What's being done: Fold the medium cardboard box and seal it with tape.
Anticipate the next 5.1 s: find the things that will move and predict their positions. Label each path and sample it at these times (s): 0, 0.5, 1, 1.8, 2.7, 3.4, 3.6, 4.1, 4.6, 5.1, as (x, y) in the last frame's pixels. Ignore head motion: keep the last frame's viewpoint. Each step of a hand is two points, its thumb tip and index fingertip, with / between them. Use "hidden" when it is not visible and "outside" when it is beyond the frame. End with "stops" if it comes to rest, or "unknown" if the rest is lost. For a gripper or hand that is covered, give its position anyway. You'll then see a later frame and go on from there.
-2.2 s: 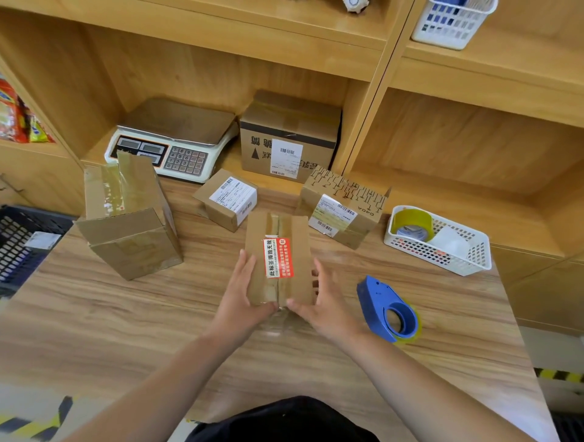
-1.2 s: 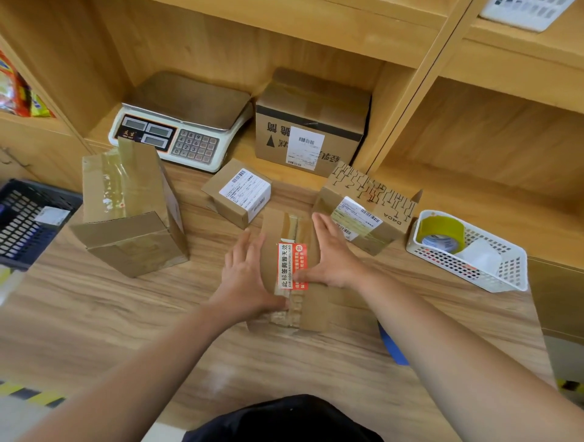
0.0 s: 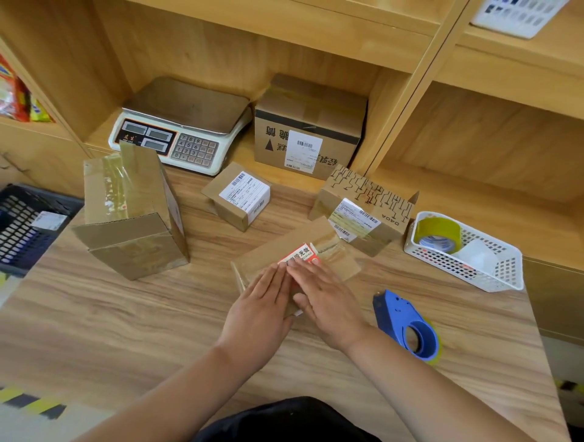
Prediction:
taped cardboard box with red sticker: (294, 263) (296, 267) (296, 275) (302, 286) (303, 285) (309, 276) (305, 281) (300, 286) (303, 277) (304, 276)
left hand: (292, 316)/(279, 285) (287, 314)/(273, 282) (275, 314)/(259, 278) (284, 325)/(270, 271) (276, 342)/(257, 296) (271, 274)/(253, 242) (266, 270)/(245, 239) (264, 277)/(253, 246) (307, 311)/(288, 269) (314, 310)/(292, 256)
right hand: (291, 286)/(289, 264) (320, 266)/(324, 250) (327, 280)/(336, 269) (311, 308)/(335, 274) (340, 289)/(374, 252) (280, 325)/(287, 280) (275, 334)/(279, 289) (319, 309)/(329, 273) (302, 310)/(305, 257) (305, 314)/(313, 255)

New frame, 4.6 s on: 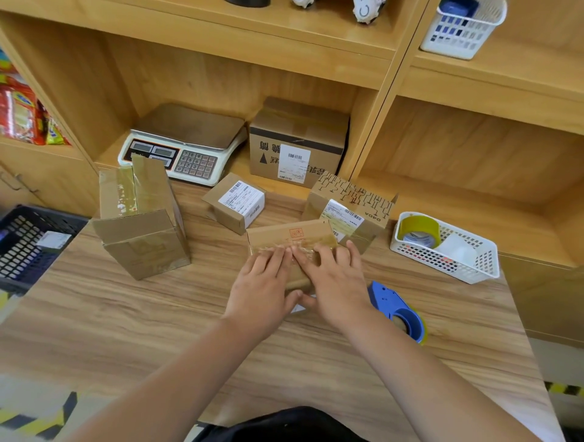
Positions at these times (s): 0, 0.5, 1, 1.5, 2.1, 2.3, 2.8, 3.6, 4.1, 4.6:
taped cardboard box with red sticker: (292, 260) (293, 260) (293, 263) (294, 265) (283, 265) (270, 265) (313, 293) (319, 294) (324, 288) (322, 293)
left hand: (296, 288)/(279, 254) (303, 289)/(282, 243) (295, 287)/(274, 252) (289, 289)/(256, 262) (266, 293)/(238, 265) (244, 307)/(223, 267) (274, 320)/(262, 273) (279, 312)/(272, 274) (300, 317)/(296, 278) (309, 318)/(298, 285)
right hand: (293, 289)/(294, 242) (295, 293)/(301, 241) (297, 292)/(319, 239) (304, 285)/(335, 229) (300, 283)/(325, 235) (281, 282)/(304, 242) (280, 311)/(274, 296) (333, 324)/(342, 295) (297, 310)/(317, 280) (329, 311)/(346, 286)

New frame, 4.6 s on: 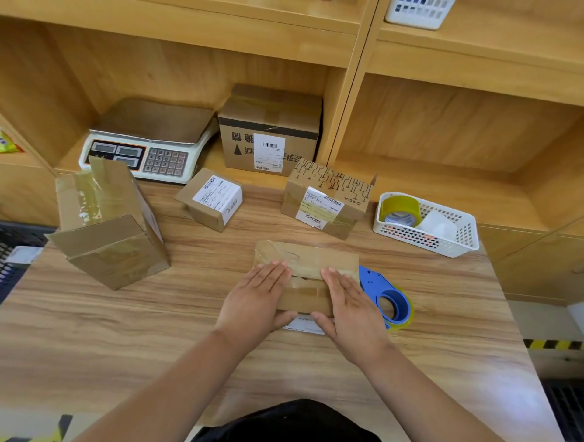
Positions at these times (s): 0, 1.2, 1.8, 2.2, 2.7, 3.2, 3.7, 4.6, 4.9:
taped cardboard box with red sticker: (306, 284) (301, 288) (301, 288) (308, 288) (309, 289) (259, 269) (230, 265) (222, 264) (223, 262)
left hand: (294, 311)/(281, 278) (292, 243)/(281, 239) (272, 238)/(275, 249) (288, 265)/(286, 250) (303, 310)/(300, 274) (250, 300)/(244, 254) (199, 263)/(192, 231) (179, 260)/(177, 234) (205, 278)/(205, 254)
right hand: (313, 302)/(330, 274) (299, 277)/(305, 249) (334, 281)/(344, 265) (329, 290)/(326, 280) (345, 297)/(351, 273) (282, 286)/(297, 245) (216, 298)/(210, 252) (213, 297)/(219, 242) (206, 296)/(215, 241)

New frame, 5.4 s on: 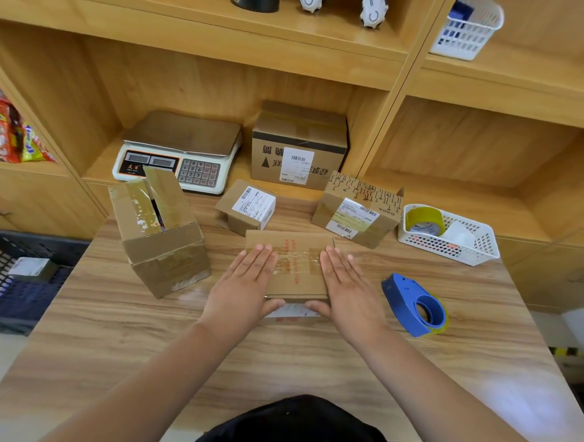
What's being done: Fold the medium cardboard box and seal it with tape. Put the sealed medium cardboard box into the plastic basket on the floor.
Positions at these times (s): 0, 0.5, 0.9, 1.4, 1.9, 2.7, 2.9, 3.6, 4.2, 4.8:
taped cardboard box with red sticker: (290, 272) (313, 267) (331, 264) (305, 280) (236, 329) outside outside outside outside outside
left hand: (283, 306)/(263, 269) (281, 277)/(257, 236) (284, 283)/(265, 276) (278, 304)/(243, 288) (196, 386)/(172, 366) outside outside outside outside outside
right hand: (304, 297)/(330, 264) (337, 297)/(360, 251) (362, 293)/(380, 258) (345, 310)/(348, 277) (285, 344)/(279, 320) outside outside outside outside outside

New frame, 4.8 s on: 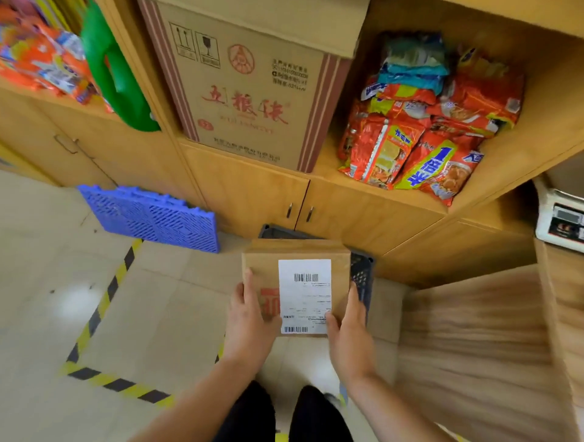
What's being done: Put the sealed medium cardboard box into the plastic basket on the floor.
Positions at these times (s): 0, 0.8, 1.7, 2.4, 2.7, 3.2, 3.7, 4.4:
taped cardboard box with red sticker: (297, 288) (283, 284) (276, 292) (274, 296) (275, 293) (273, 287) stops
left hand: (280, 314)/(245, 266) (275, 284)/(268, 259) (265, 290)/(265, 266) (262, 294)/(264, 272) (265, 290)/(272, 269) (290, 274)/(298, 250) (363, 287)/(369, 256) outside
right hand: (327, 311)/(353, 281) (298, 292)/(314, 274) (281, 300)/(289, 280) (279, 306)/(284, 287) (287, 299)/(287, 279) (306, 285)/(308, 262) (388, 300)/(397, 271) outside

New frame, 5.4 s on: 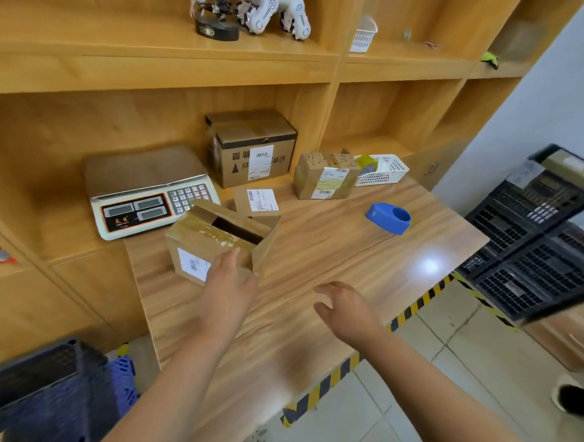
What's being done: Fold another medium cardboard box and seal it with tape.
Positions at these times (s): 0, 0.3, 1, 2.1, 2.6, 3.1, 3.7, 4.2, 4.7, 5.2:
open cardboard box with yellowish tape strips: (219, 244) (218, 240) (236, 236) (297, 257) (307, 246) stops
left hand: (253, 271)/(235, 245) (262, 247)/(251, 230) (295, 228)/(292, 223) (301, 231)/(284, 218) (293, 206)/(301, 205) (302, 216)/(284, 203) (342, 249)/(324, 229) (343, 249)/(347, 251) (337, 217)/(317, 199) (338, 217)/(307, 199)
right hand: (315, 297)/(312, 281) (310, 257)/(305, 243) (313, 221)/(301, 207) (349, 207)/(359, 212) (358, 201)/(369, 204) (353, 195)/(354, 202) (350, 195)/(351, 200) (346, 196)/(353, 201) (346, 197)/(350, 200) (350, 215)/(339, 222)

